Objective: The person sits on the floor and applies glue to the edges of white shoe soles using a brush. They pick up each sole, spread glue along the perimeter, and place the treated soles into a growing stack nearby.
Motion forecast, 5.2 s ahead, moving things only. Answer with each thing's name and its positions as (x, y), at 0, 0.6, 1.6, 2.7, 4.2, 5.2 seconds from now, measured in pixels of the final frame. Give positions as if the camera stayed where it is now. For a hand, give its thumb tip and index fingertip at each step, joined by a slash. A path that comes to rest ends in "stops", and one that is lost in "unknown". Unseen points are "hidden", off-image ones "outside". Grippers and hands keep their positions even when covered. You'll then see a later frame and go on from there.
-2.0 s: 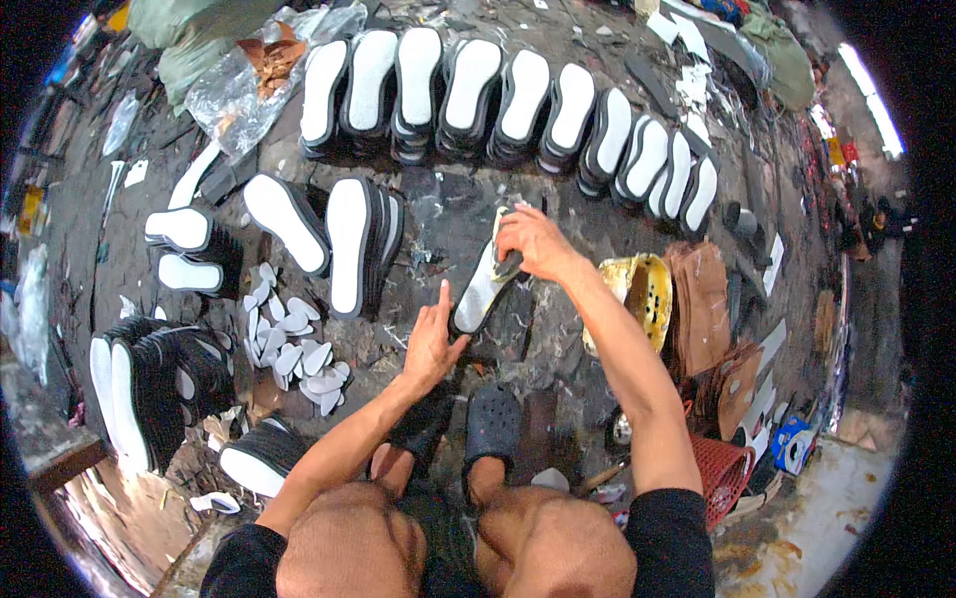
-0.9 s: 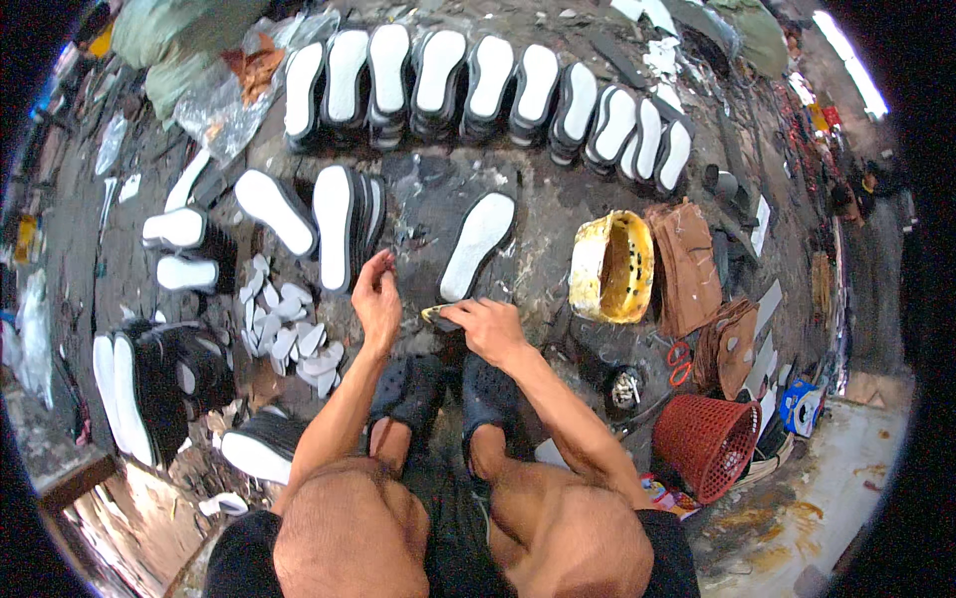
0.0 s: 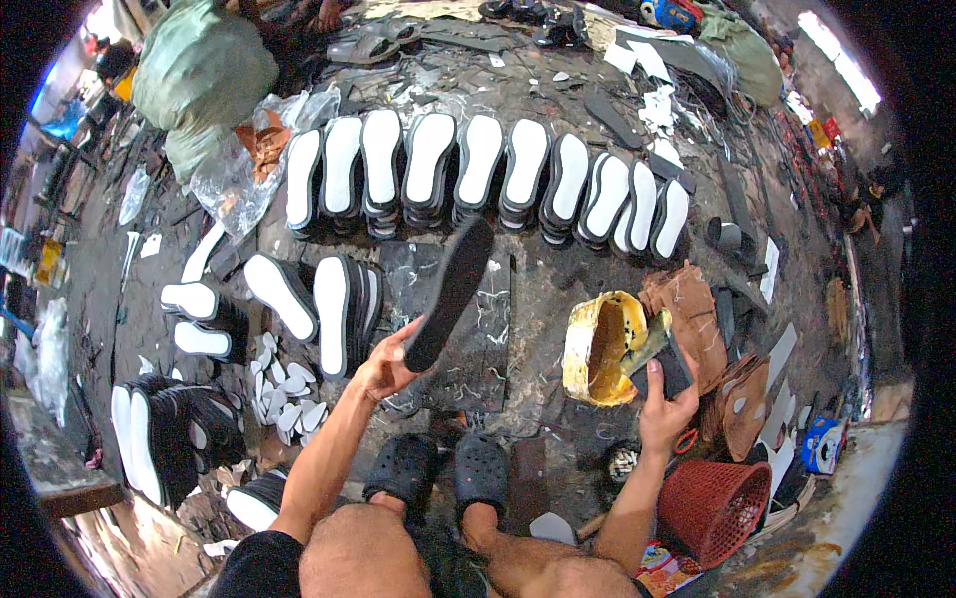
dark glue spreader with yellow edge: (659, 359) (666, 362) (689, 345) (688, 352) (660, 334) (694, 365)
white sole with black rim: (450, 295) (477, 151) (468, 166) stops
white sole with black rim: (202, 341) (202, 341) (202, 341) (202, 341) (457, 321) (472, 325)
left hand: (412, 358)/(433, 317) (486, 203)/(442, 153) (332, 421)/(330, 398) (219, 329)/(227, 333) (448, 384)/(413, 316) (457, 399)/(441, 367)
right hand: (654, 364)/(669, 347) (662, 372)/(678, 355) (691, 345)/(716, 336) (691, 354)/(713, 342) (656, 344)/(671, 328) (713, 382)/(715, 358)

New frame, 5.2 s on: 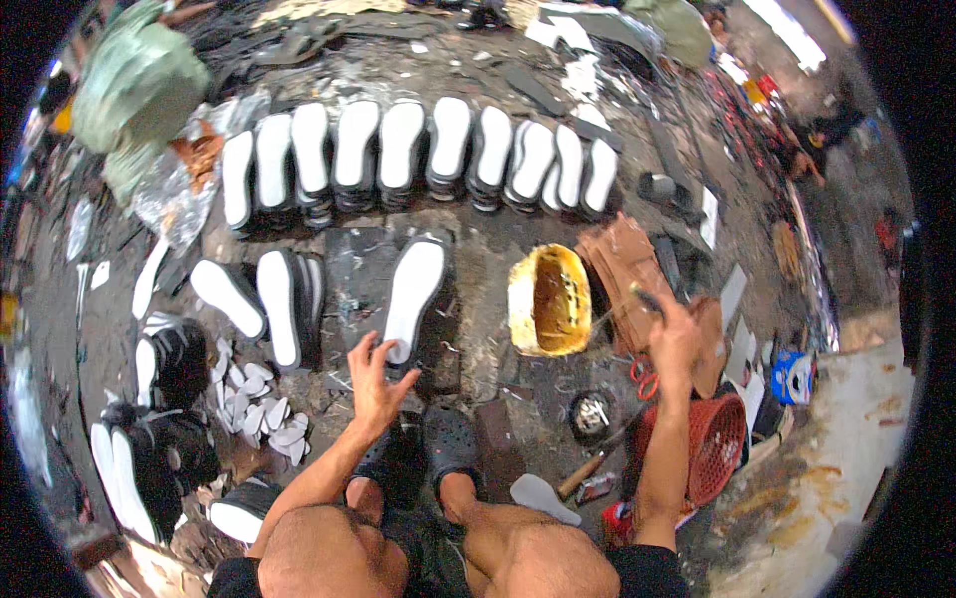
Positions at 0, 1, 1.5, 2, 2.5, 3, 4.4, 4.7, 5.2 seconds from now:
dark glue spreader with yellow edge: (639, 305) (353, 309) (456, 244) (436, 282) (423, 236) (393, 337) (511, 241) (424, 232) (427, 254)
white sole with black rim: (414, 296) (412, 290) (418, 294) (414, 284) (426, 288) (443, 139) stops
left hand: (412, 372)/(391, 342) (408, 366)/(399, 337) (414, 365)/(403, 338) (408, 353)/(398, 326) (419, 352)/(409, 325) (331, 339)/(322, 322) (402, 354)/(389, 330) (403, 364)/(389, 339) (412, 366)/(399, 345)
right hand: (661, 319)/(659, 296) (377, 294)/(357, 292) (466, 242)/(446, 240) (440, 294)/(441, 272) (439, 242)/(423, 229) (417, 339)/(395, 336) (512, 246)/(520, 219) (429, 243)/(433, 225) (454, 250)/(428, 245)

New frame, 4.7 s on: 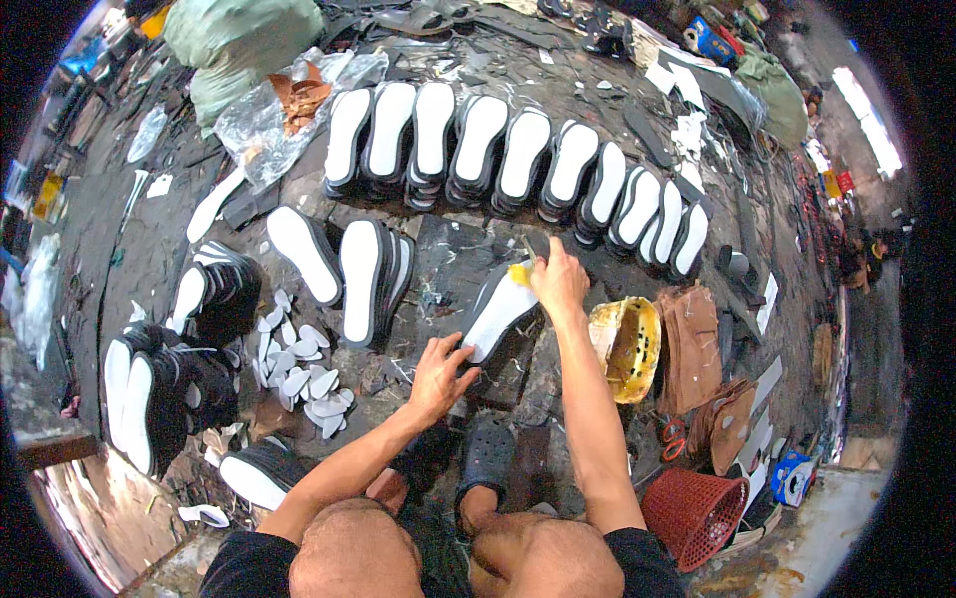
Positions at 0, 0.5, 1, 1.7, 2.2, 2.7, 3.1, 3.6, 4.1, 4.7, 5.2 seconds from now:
dark glue spreader with yellow edge: (535, 248) (534, 272) (517, 321) (494, 302) (562, 371) (681, 381) (663, 364) (532, 259) (429, 379) (517, 312) (541, 305)
white sole with black rim: (500, 311) (510, 315) (509, 306) (514, 296) (508, 301) (608, 195) (618, 184) stops
left hand: (476, 371)/(471, 343) (484, 375)/(478, 351) (483, 370)/(477, 346) (482, 372)/(484, 349) (451, 336)/(437, 297) (582, 250)/(560, 179) (574, 283)/(582, 242) (482, 368)/(478, 339) (379, 306)/(375, 285) (480, 371)/(463, 308) (487, 370)/(470, 305)
right hand: (538, 261)/(545, 245) (561, 277)/(538, 263) (529, 331)/(520, 312) (514, 306)/(499, 299) (565, 384)/(571, 362) (677, 389)/(689, 377) (659, 370)/(671, 353) (538, 259)/(552, 242) (462, 390)/(444, 376) (540, 312)/(517, 299) (553, 315)/(541, 297)

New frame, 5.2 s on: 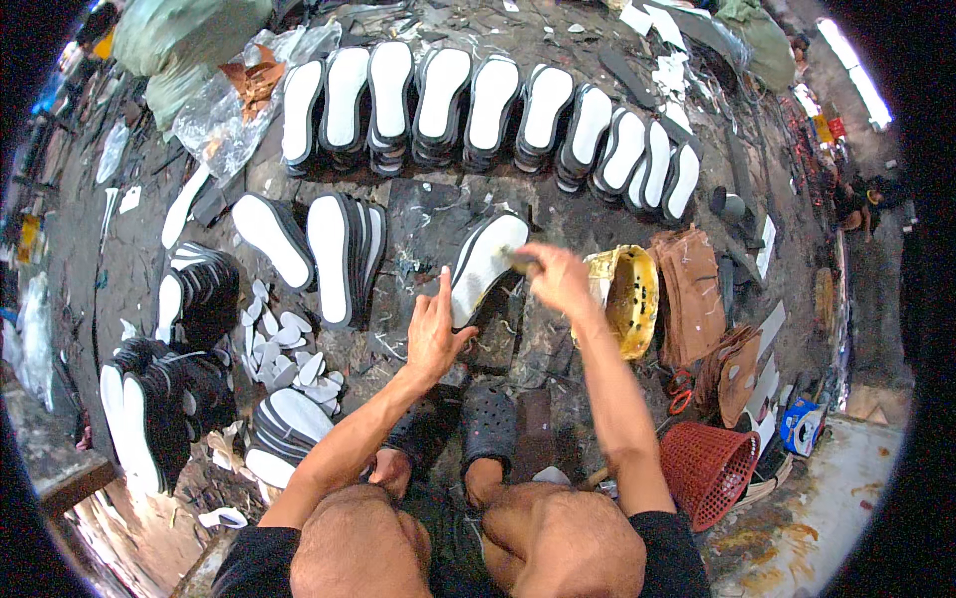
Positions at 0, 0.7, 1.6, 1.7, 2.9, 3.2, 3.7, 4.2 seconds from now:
dark glue spreader with yellow edge: (518, 260) (462, 276) (689, 349) (696, 348) (683, 337) (618, 263) (511, 225) (407, 313)
white sole with black rim: (485, 268) (481, 260) (602, 159) (619, 154) (634, 142) stops
white sole with black rim: hidden hidden (552, 212) (552, 212) (475, 264) (480, 274) (480, 270) (483, 257)
left hand: (470, 335)/(441, 270) (462, 327)/(421, 271) (575, 235)/(550, 154) (591, 221)/(570, 142) (461, 305)/(496, 301) (478, 327)/(471, 293) (481, 324)/(474, 293) (370, 300)/(361, 281)
right hand: (533, 270)/(517, 251) (486, 280)/(466, 273) (684, 360)/(699, 346) (688, 360)/(703, 346) (676, 347)/(694, 329) (615, 273)/(639, 244) (512, 219)/(529, 200) (435, 308)/(422, 300)

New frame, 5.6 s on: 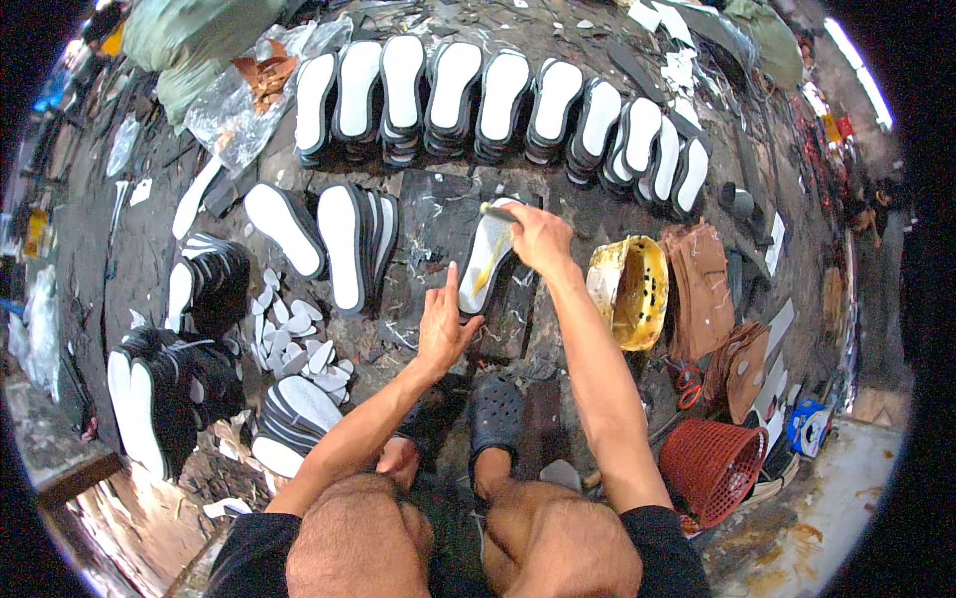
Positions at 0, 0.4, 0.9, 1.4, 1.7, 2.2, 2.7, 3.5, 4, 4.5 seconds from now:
dark glue spreader with yellow edge: (500, 214) (448, 335) (679, 312) (708, 329) (700, 306) (489, 208) (409, 340) (495, 249) (526, 313) (687, 329)
white sole with black rim: (485, 257) (489, 257) (519, 211) (669, 142) (663, 156) stops
white sole with black rim: (476, 263) (476, 263) (476, 263) (476, 263) (476, 263) (476, 263) (476, 263) (469, 264) (472, 275) (557, 211)
left hand: (473, 319)/(445, 264) (396, 291)/(378, 257) (490, 295)/(463, 189) (658, 198)/(655, 133) (622, 227)/(653, 191) (432, 377)/(444, 340) (356, 348)/(349, 330) (458, 331)/(428, 278) (443, 323)/(408, 274) (509, 267)/(478, 182)
right hand: (512, 227)/(502, 210) (475, 342)/(453, 330) (676, 319)/(686, 306) (702, 336)/(714, 328) (695, 312)/(713, 300) (501, 208)/(512, 190) (442, 330)/(428, 320) (510, 263)/(494, 250) (539, 322)/(531, 297) (689, 335)/(700, 328)

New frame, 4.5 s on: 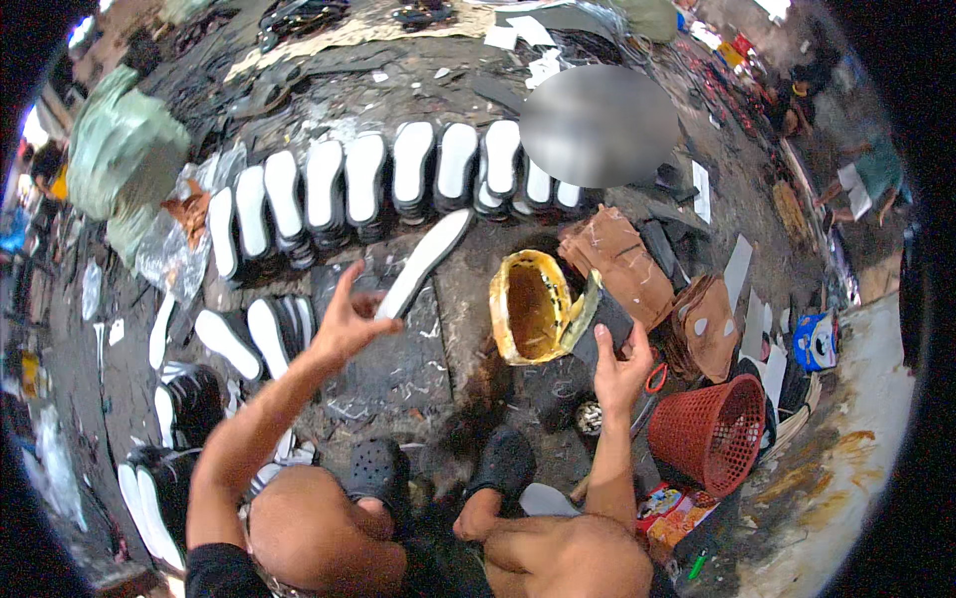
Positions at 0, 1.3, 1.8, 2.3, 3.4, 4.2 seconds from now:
dark glue spreader with yellow edge: (600, 321) (611, 299) (617, 303) (615, 289) (450, 273) (407, 261)
white sole with black rim: (423, 265) (565, 174) stops
stack of white and black soles: (229, 342) (228, 344) (239, 337) (356, 307) (414, 320) (412, 324)
left hand: (403, 326)/(363, 261) (230, 343)/(212, 351) (239, 331)/(247, 334) (357, 360)/(309, 303) (416, 339)/(384, 319) (418, 388)/(404, 365)
right hand: (603, 327)/(616, 315) (623, 302)/(638, 291) (626, 303)/(645, 293) (623, 294)/(649, 278) (446, 273)/(454, 250) (409, 276)/(398, 259)

